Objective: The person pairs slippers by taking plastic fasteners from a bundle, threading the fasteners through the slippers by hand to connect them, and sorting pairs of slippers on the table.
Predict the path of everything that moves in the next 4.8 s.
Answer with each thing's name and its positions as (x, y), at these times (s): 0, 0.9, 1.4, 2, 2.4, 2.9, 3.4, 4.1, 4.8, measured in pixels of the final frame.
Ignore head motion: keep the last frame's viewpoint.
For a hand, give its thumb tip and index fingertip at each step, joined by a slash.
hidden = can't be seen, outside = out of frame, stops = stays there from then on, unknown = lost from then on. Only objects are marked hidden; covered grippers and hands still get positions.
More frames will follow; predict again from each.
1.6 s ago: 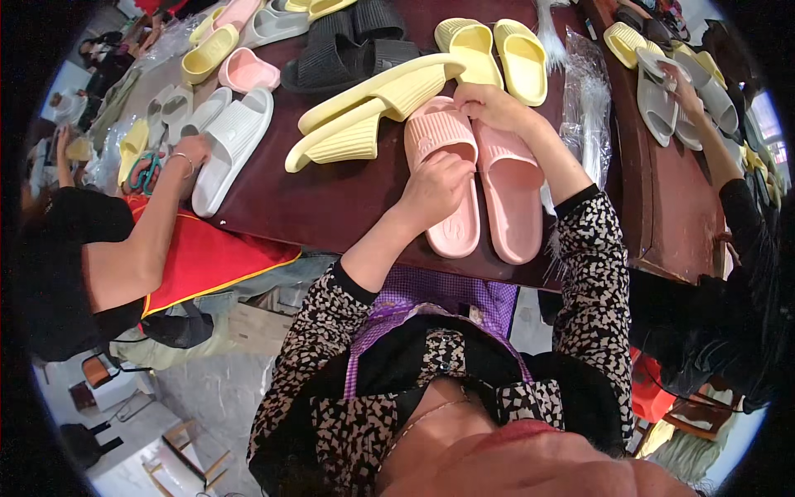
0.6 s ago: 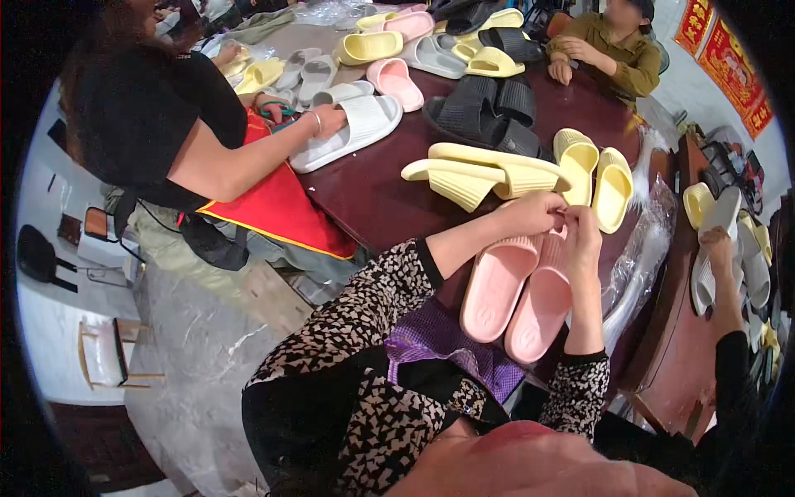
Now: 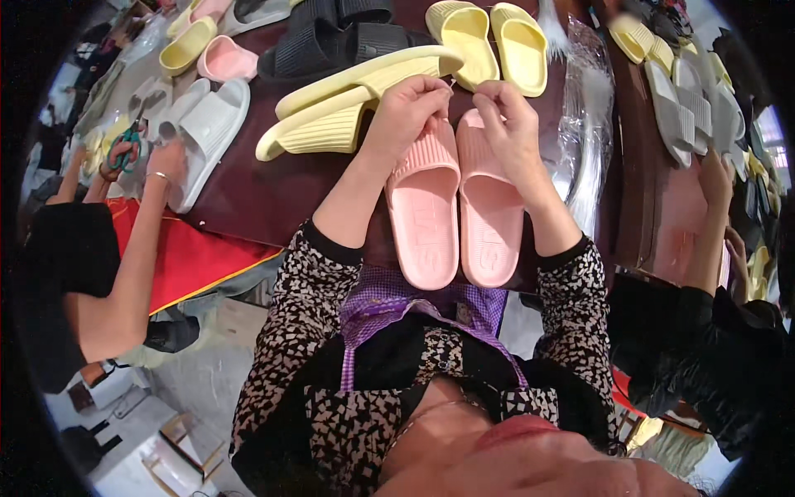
pink ribbed slipper: (424, 199) (422, 201) (423, 201) (422, 202) (422, 202) (420, 199) (420, 199) (426, 197) (556, 237)
pink ribbed slipper: (491, 199) (489, 204) (491, 205) (490, 206) (490, 207) (478, 210) (469, 256) (478, 212) (619, 258)
nested pair of large yellow slippers: (352, 102) (352, 102) (352, 102) (352, 102) (352, 102) (352, 102) (357, 98) (364, 97) (348, 137)
thin clear plastic fastener: (457, 87) (455, 93) (455, 94) (455, 99) (456, 104) hidden hidden hidden hidden
left hand: (445, 93)/(452, 95) (441, 92)/(448, 92) (441, 92)/(448, 93) (444, 96)/(448, 97) (450, 102)/(454, 101) (393, 103)/(386, 81) (291, 153)/(258, 137) (300, 147)/(287, 119) (271, 155)/(277, 148)
right hand: (477, 99)/(480, 93) (470, 107)/(469, 99) (470, 108)/(470, 101) (471, 109)/(467, 101) (468, 111)/(465, 105) (471, 98)/(473, 87) (493, 124)/(488, 110) (468, 191)/(464, 174) (563, 229)/(569, 223)

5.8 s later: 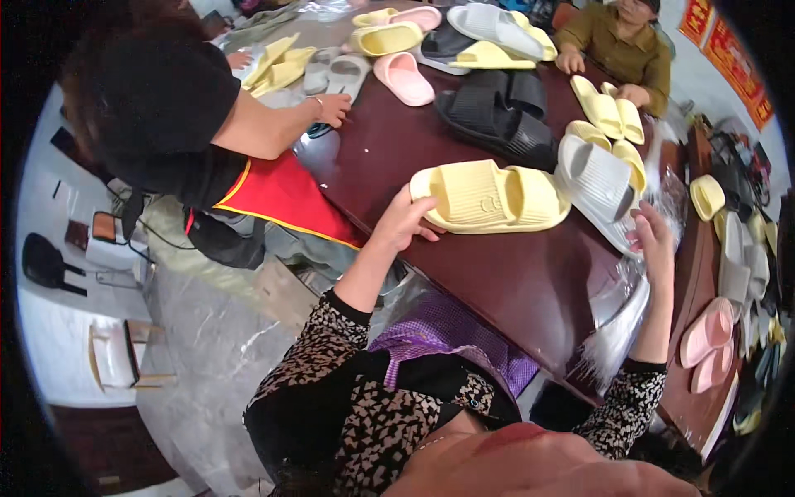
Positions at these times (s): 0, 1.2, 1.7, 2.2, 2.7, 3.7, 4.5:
nested pair of large yellow slippers: (489, 198) (471, 161) stops
gray ribbed slipper: (601, 189) (549, 243) (540, 250) (553, 246) (547, 243) (562, 271) (562, 271)
gray ribbed slipper: (614, 221) (592, 194) (607, 208) (624, 225) (628, 232) (574, 293) (574, 293)
pair of small yellow slippers: (611, 147) (611, 147) (611, 147) (611, 147) (611, 147) (611, 147) (682, 173)
left hand: (433, 198)/(434, 183) (517, 265)/(523, 246) (502, 267)/(511, 241) (500, 271)/(511, 243) (492, 263)/(508, 230) (561, 162)/(558, 147) (589, 181)/(595, 168)
right hand: (640, 215)/(638, 206) (579, 259)/(587, 246) (653, 219)/(644, 210) (661, 229)/(650, 221) (661, 240)/(653, 232) (633, 218)/(634, 212) (687, 161)/(688, 168)

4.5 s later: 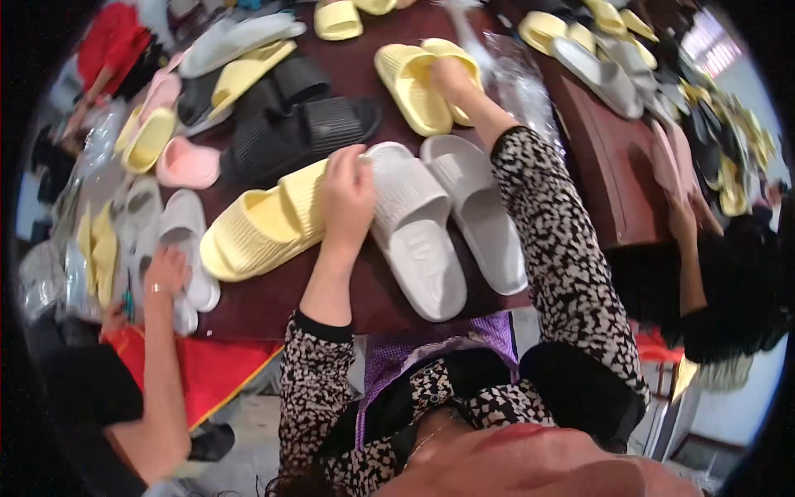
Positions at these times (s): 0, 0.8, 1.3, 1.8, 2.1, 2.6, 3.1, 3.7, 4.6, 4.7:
pair of small yellow slippers: (429, 83) (549, 154) (562, 164) stops
thin clear plastic fastener: hidden hidden hidden hidden (489, 193) (458, 210) (412, 163) (296, 328) (513, 179) (516, 178)
left hand: (363, 162)/(360, 149) (334, 190)/(330, 182) (329, 196)/(323, 188) (327, 200)/(322, 193) (376, 195)/(373, 183) (457, 213)/(458, 205) (438, 202)/(439, 200) (268, 308)/(275, 321) (416, 289)/(420, 281) (421, 291)/(426, 283)
right hand: (426, 70)/(431, 74) (541, 135)/(537, 130) (456, 216)/(446, 207) (485, 202)/(481, 198) (498, 196)/(492, 192) (457, 214)/(453, 205) (453, 207)/(455, 184) (457, 204)/(460, 185) (505, 216)/(502, 211) (509, 216)/(506, 210)

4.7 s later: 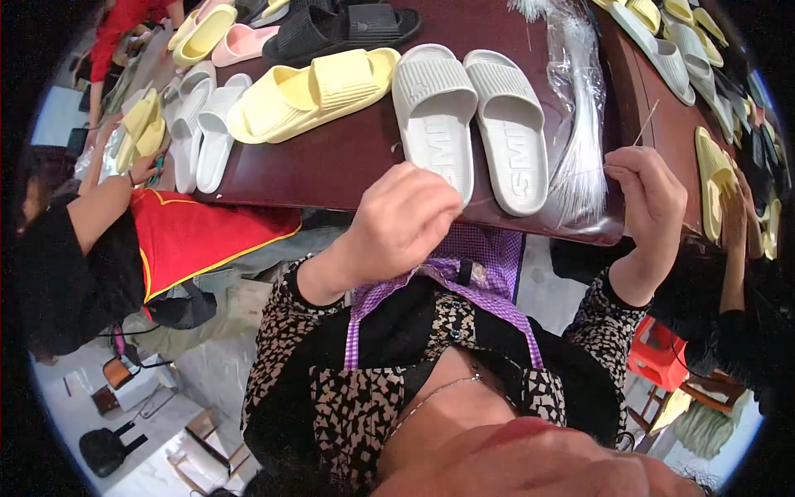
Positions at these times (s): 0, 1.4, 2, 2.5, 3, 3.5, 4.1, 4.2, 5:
gray ribbed slipper: (435, 127) (446, 118) (451, 115) (449, 115) (446, 126) (454, 123) (450, 122) (448, 134) (455, 150)
gray ribbed slipper: (508, 130) (524, 130) (529, 133) (525, 119) (524, 131) (517, 131) (519, 139) (517, 148) (527, 166)
thin clear plastic fastener: (645, 127) (526, 44) (513, 39) (502, 28) (502, 28) (492, 21) (480, 11) (461, 20) (464, 32)
left hand: (448, 206)/(455, 200) (503, 146)/(502, 137) (519, 166)/(510, 164) (459, 127)/(466, 121) (469, 119)/(475, 113) (483, 122)/(485, 117) (484, 92)/(489, 65) (456, 53)/(459, 29) (455, 44)/(463, 44)
right hand: (613, 169)/(612, 160) (524, 50)/(535, 48) (522, 46)/(525, 46) (515, 40)/(516, 37) (507, 41)/(507, 36) (461, 45)/(467, 46) (483, 20)/(481, 25) (471, 29)/(470, 32) (472, 37)/(467, 37)

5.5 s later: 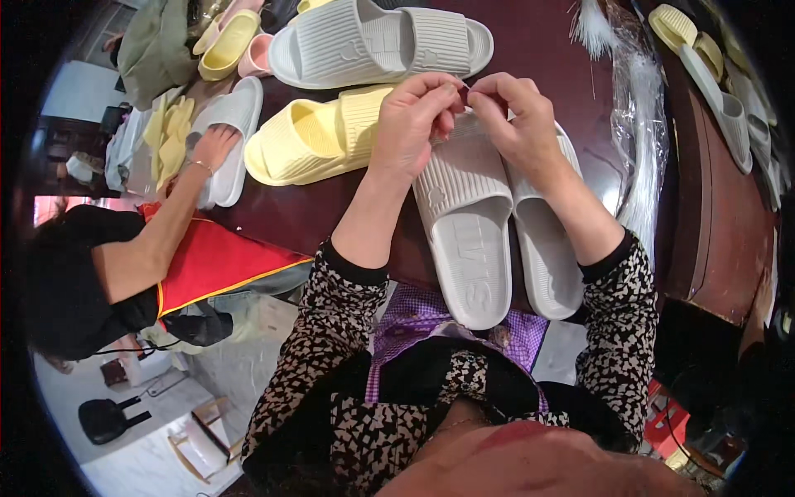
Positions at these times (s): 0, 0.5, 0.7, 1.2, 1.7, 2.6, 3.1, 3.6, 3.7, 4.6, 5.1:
gray ribbed slipper: (466, 217) (464, 218) (468, 213) (460, 225) (461, 220) (462, 224) (464, 223) (461, 218) (461, 218) (591, 206) (712, 179)
gray ribbed slipper: (547, 224) (549, 224) (554, 218) (514, 256) (510, 254) (505, 262) (487, 280) (487, 247) (506, 233) (667, 212) (758, 225)
left hand: (449, 89)/(458, 85) (448, 91)/(454, 85) (454, 86)/(461, 82) (459, 92)/(466, 94) (465, 95)/(468, 100) (464, 97)/(468, 101) (447, 77)/(452, 80) (433, 71)/(435, 66) (428, 74)/(431, 67) (416, 73)/(419, 67) (430, 78)/(435, 74)
right hand: (479, 99)/(477, 94) (477, 107)/(475, 104) (481, 101)/(478, 97) (484, 103)/(480, 99) (488, 98)/(486, 97) (480, 101)/(479, 99) (491, 82)/(486, 77) (548, 208)/(531, 183) (537, 217)/(522, 192) (639, 176)/(635, 157) (729, 154)/(730, 154)

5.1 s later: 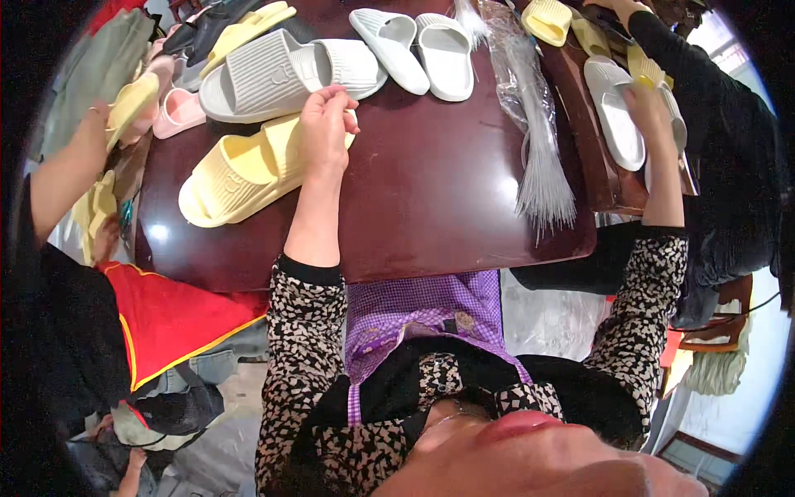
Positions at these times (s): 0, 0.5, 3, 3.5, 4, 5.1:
gray ribbed slipper: (614, 112) (633, 128) stops
gray ribbed slipper: (668, 130) (735, 127) (735, 127) (735, 127) (735, 127) hidden
pair of small pale gray slippers: (416, 52) (448, 32) (658, 81) stops
left hand: (342, 93)/(345, 89) (379, 85)/(382, 81) (154, 76)/outside unknown
right hand: (624, 90)/(626, 91) (427, 25)/(426, 15) unknown

